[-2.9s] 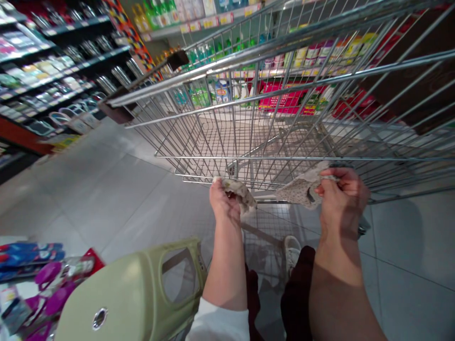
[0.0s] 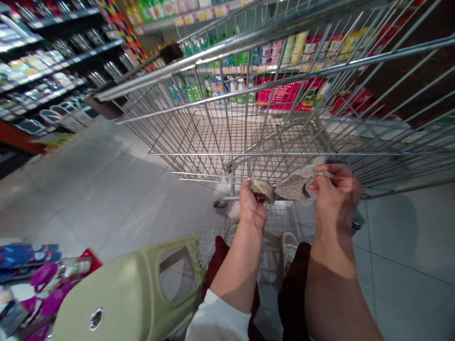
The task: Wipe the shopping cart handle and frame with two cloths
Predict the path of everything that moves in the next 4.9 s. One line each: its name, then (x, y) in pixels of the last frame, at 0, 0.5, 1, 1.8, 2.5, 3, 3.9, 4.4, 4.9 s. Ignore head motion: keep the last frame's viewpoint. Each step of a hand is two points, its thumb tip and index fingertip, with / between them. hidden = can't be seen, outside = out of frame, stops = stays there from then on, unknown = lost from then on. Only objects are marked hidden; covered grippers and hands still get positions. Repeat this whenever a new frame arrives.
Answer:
cream cloth: (262, 190) (272, 191) (271, 190) (270, 190) (266, 188) (264, 187) (272, 189) (278, 189) (287, 191)
grey cloth: (299, 184) (303, 182) (304, 183) (329, 196) (315, 195) (311, 191) stops
left hand: (251, 182)/(255, 183) (262, 182)/(267, 183) unknown
right hand: (316, 175)/(316, 171) (316, 176)/(316, 171) (318, 176)/(319, 171) (353, 179)/(357, 176) (339, 176)/(340, 173) (332, 179)/(333, 175) stops

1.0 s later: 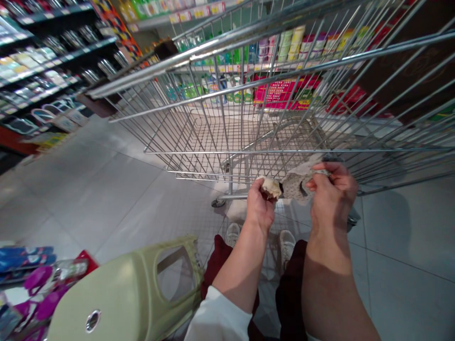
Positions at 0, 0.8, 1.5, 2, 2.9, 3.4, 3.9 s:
cream cloth: (269, 189) (268, 189) (264, 187) (261, 186) (269, 188) (275, 188) (284, 190)
grey cloth: (300, 181) (325, 194) (311, 193) (308, 189) stops
right hand: (314, 174)/(315, 169) (348, 176)/(352, 173) (335, 174)/(336, 171) (328, 177)/(328, 173) stops

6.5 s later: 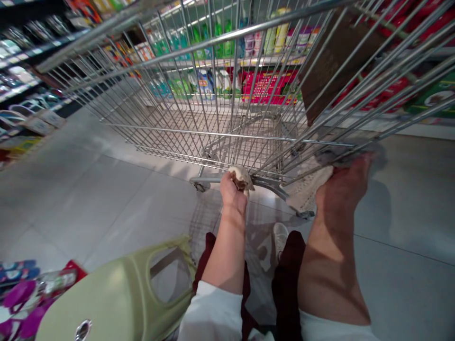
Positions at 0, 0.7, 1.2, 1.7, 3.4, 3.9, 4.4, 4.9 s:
cream cloth: (241, 178) (246, 181) (247, 184) (266, 188) (278, 161) (268, 169) (271, 178) (262, 167)
left hand: (233, 172)/(233, 174) (242, 173)/(240, 175) (248, 175)/(240, 176) (261, 181)/(257, 182) (274, 170)/(277, 169) (255, 165)/(256, 169) (260, 164)/(258, 174) (252, 160)/(253, 165)
right hand: (364, 154)/(337, 146) (353, 152)/(331, 152) (346, 153)/(336, 152) (349, 152)/(335, 151) (340, 156)/(332, 155) (337, 156)/(334, 156) (337, 158)/(331, 157) (337, 153)/(334, 154)

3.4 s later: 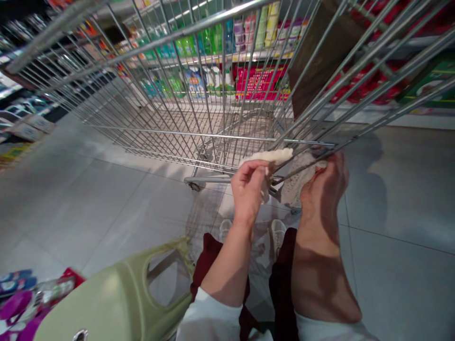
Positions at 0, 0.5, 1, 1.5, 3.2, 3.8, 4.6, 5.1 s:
cream cloth: (269, 159) (259, 167) (264, 176) (253, 165) (236, 176) (253, 168) (266, 168) (269, 150)
grey cloth: (299, 181) (297, 180) (297, 180) (298, 178) (361, 165) (282, 167) (334, 171) (336, 168)
metal shopping cart: (223, 91) (222, 90) (222, 90) (225, 90) (222, 87) (225, 82) (249, 82) (267, 82)
left hand: (264, 168)/(268, 167) (246, 164)/(248, 167) (252, 163)/(250, 172) (243, 159)/(245, 163) (252, 171)/(252, 166) (262, 173)/(261, 168) (268, 162)/(261, 168) (288, 156)/(277, 150)
right hand: (331, 151)/(323, 150) (328, 151)/(325, 152) (328, 153)/(322, 153) (327, 148)/(325, 150) (420, 172)/(392, 160) (293, 162)/(292, 160) (406, 155)/(406, 149) (355, 152)/(356, 146)

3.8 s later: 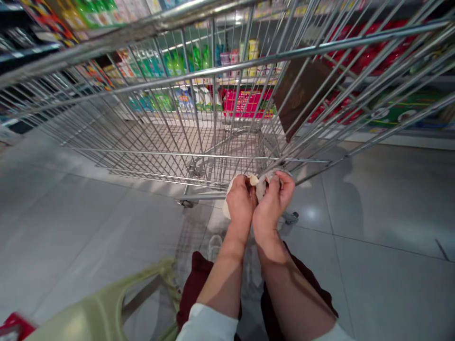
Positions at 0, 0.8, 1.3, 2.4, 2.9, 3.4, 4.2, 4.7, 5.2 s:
cream cloth: (242, 183) (252, 184) (255, 167) (251, 184) (235, 180) (227, 182) (235, 173) (236, 177) (249, 175)
grey cloth: (267, 183) (312, 186) (313, 184) hidden (306, 186) stops
metal shopping cart: (213, 108) (234, 109) (249, 110) hidden (230, 119) (232, 117) (234, 112) stops
left hand: (250, 187)/(249, 183) (254, 179)/(249, 183) (272, 172)/(262, 167) (256, 191)/(255, 189) (228, 171)/(221, 171) (228, 179)/(224, 180) (246, 172)/(240, 176) (244, 183)/(242, 181) (253, 186)/(256, 181)
right hand: (277, 178)/(276, 175) (364, 173)/(364, 167) (327, 169)/(327, 164) unknown

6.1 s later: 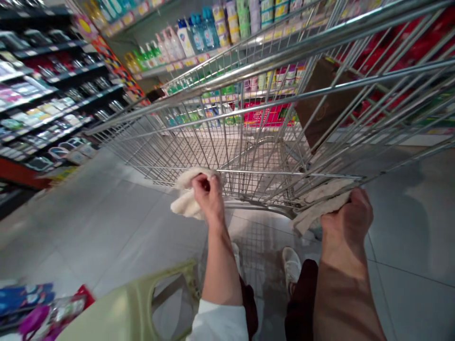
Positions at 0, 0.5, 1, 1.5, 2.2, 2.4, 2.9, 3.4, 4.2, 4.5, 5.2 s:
cream cloth: (190, 191) (209, 184) (225, 194) (236, 197) (227, 195) (229, 196) (230, 195) (217, 192) (229, 197) (246, 199) (242, 199)
grey cloth: (321, 203) (319, 201) (316, 199) (272, 195) (268, 195) (261, 195) (258, 198) (256, 200) (260, 197) (275, 198) (292, 203)
metal shopping cart: (252, 133) (250, 135) (248, 137) (241, 140) (240, 139) (239, 139) (238, 139) (236, 141) (238, 142) stops
left hand: (209, 179)/(205, 180) (219, 184)/(216, 186) (240, 195)/(237, 197) (251, 202)/(249, 204) (246, 198)/(241, 202) (248, 202)/(244, 205) (246, 206)/(244, 204) (229, 196)/(225, 201) (240, 206)/(237, 209) (251, 209)/(247, 212) (250, 201)/(245, 205)

